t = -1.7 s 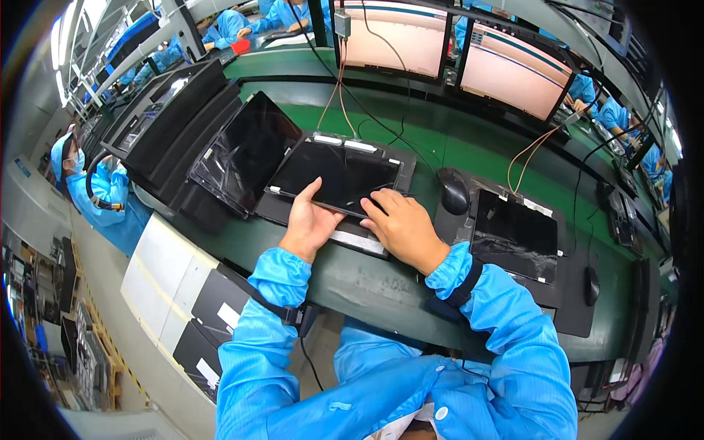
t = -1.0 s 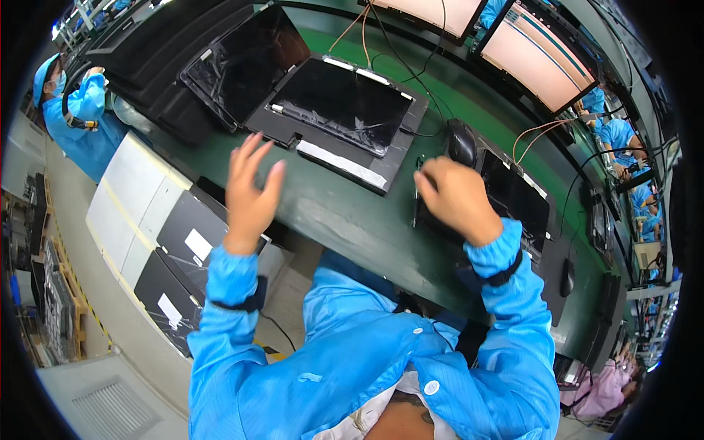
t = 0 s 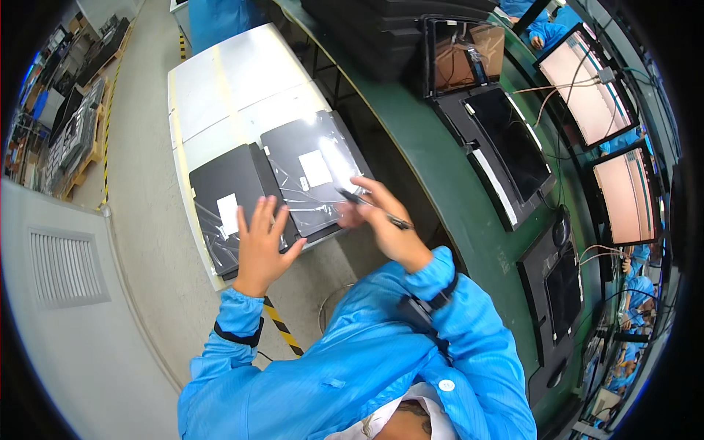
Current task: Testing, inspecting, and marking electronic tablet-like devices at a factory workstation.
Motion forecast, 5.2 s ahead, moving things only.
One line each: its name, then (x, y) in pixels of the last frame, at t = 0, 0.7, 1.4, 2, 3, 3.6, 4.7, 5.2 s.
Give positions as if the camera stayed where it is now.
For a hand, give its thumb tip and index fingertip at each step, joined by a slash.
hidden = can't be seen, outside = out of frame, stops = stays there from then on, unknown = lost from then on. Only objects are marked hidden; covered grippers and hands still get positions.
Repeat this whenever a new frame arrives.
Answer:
black marker pen: (374, 209) (347, 188) (253, 236) (482, 237) (523, 234) stops
black foam tray: hidden hidden hidden hidden outside outside (273, 210) (388, 225)
black tablet in protective film: hidden hidden hidden hidden (600, 345) (600, 345) hidden (605, 328)
black tablet in protective film: hidden hidden hidden hidden (604, 320) (604, 320) hidden (593, 291)
left hand: (299, 240)/(279, 207) (245, 263)/(216, 241) (249, 261)/(219, 238) (304, 246)/(296, 214) (422, 216)/(425, 215) (470, 315)/(472, 311) (286, 218)/(300, 214) (445, 266)/(444, 262)
right hand: (363, 205)/(357, 190) (319, 181)/(318, 187) (235, 241)/(235, 235) (455, 225)/(456, 219) (527, 393)/(531, 400) outside (485, 351)/(493, 333) (591, 343)/(590, 348)

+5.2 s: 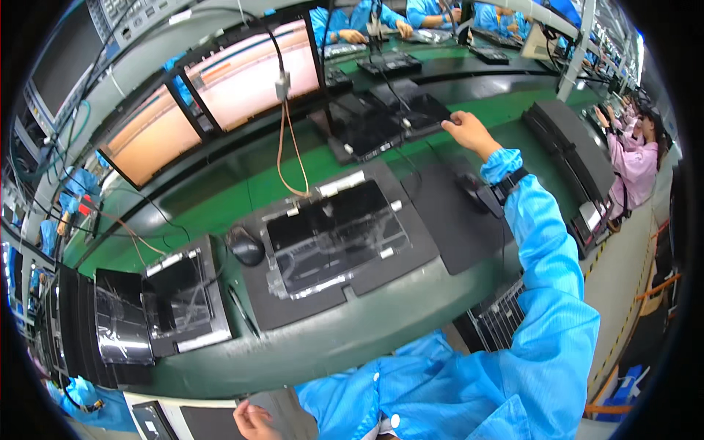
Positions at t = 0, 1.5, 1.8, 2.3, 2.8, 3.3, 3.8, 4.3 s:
black foam tray: (387, 121) (482, 131) (508, 166) (533, 180) (524, 171) stops
black tablet in protective film: (416, 111) (506, 140) (535, 186) (550, 205) (542, 196) stops
black tablet in protective film: (366, 131) (456, 119) (488, 137) (514, 151) (506, 145) stops
left hand: (252, 407)/(253, 402) (288, 351)/(287, 352) (275, 355)/(277, 359) (284, 354)/(284, 356) (310, 349)/(301, 342) (286, 351)/(267, 340) (256, 382)/(249, 378) (200, 413)/(194, 405)
right hand: (443, 122)/(454, 117) (529, 169)/(522, 142) (552, 204)/(545, 205) (563, 219)/(557, 224) (536, 205)/(546, 204) (366, 288)/(367, 286) (370, 276)/(372, 276) (368, 275)/(368, 275)

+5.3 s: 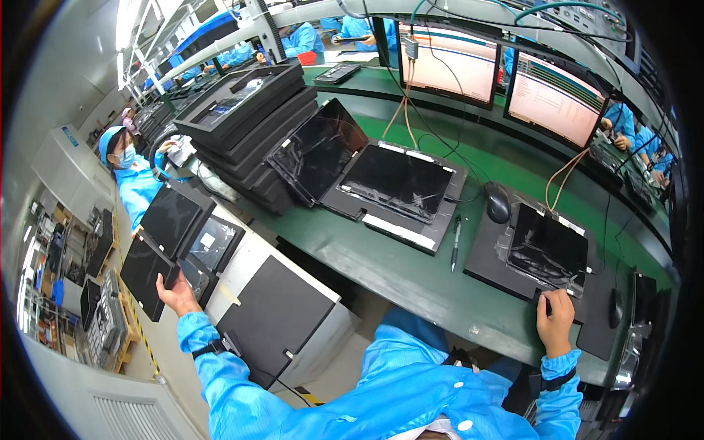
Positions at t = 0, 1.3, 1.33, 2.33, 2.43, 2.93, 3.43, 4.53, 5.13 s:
black tablet in protective film: (548, 249) (548, 249) (548, 249) (548, 249) (548, 249) (548, 249) (548, 249) (550, 263) (400, 299)
foam tray with two tablets: (161, 247) hidden hidden (583, 415) (585, 409) (584, 398) (584, 389) stops
left hand: (158, 274)/(163, 267) (552, 395)/(552, 399) (556, 398)/(554, 404) (489, 377)/(495, 367) (470, 359)/(475, 349) (441, 350)/(436, 345) (457, 367)/(456, 354) (555, 290)/(570, 272) (269, 255)/(269, 254)

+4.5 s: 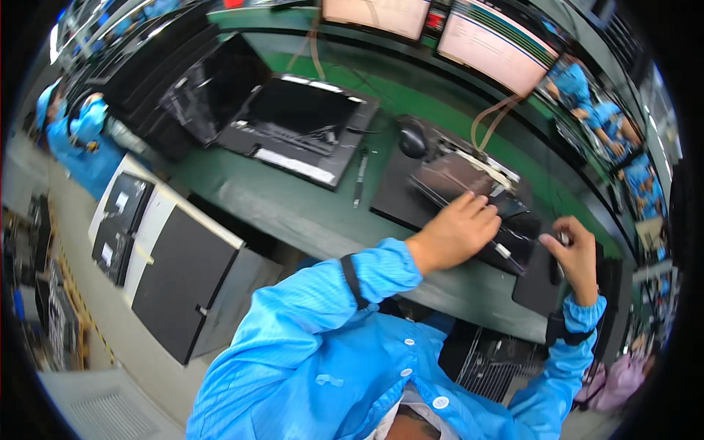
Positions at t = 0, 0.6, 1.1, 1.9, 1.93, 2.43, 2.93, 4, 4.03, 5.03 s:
black tablet in protective film: (475, 206) (276, 242) (171, 257) stops
black tablet in protective film: hidden (581, 321) (582, 323) (355, 211) (347, 211) (330, 214) (335, 206) (485, 200) (488, 198) (472, 192)
black cable with white plug: (524, 219) (524, 219) (524, 219) (524, 219) (524, 219) (524, 219) (427, 249) (543, 229) stops
left hand: (482, 236)/(500, 218) (169, 205)/(172, 204) (175, 231)/(168, 234) (322, 240)/(339, 215) (315, 239)/(334, 215) (300, 234)/(320, 220) (307, 228)/(323, 212) (448, 212)/(436, 179) (447, 212)/(437, 171) (438, 213)/(436, 172)
right hand: (549, 239)/(558, 232) (571, 294)/(589, 296) (573, 308)/(583, 306) (552, 256)/(571, 249) (551, 256)/(569, 249) (492, 258)/(500, 237) (428, 263)/(430, 243) (533, 239)/(528, 231) (532, 237)/(527, 229) (497, 245)/(514, 227)

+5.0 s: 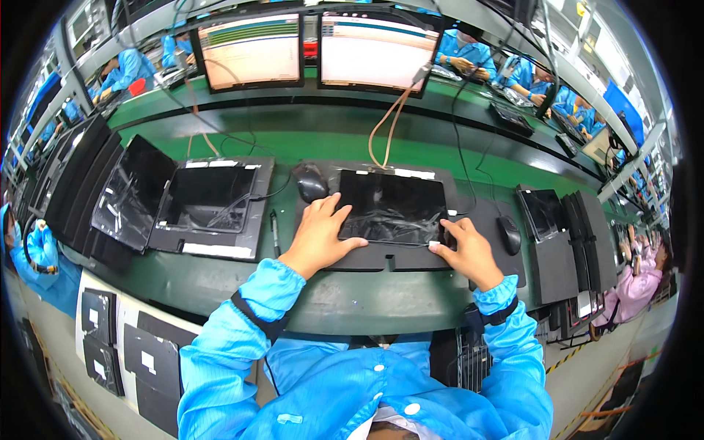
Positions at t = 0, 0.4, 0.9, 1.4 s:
black tablet in protective film: (207, 198) (207, 198) (210, 196) (118, 383)
black tablet in protective film: (393, 208) (407, 199) stops
black cable with dark plug: (257, 197) (256, 192) (253, 186) (256, 227)
left hand: (361, 244)/(346, 206) (267, 233)/(242, 204) (213, 226)/(204, 195) (96, 388)/(91, 374)
right hand: (433, 248)/(446, 224) (304, 214)/(306, 200) (247, 195)/(254, 185) (295, 185)/(302, 150)

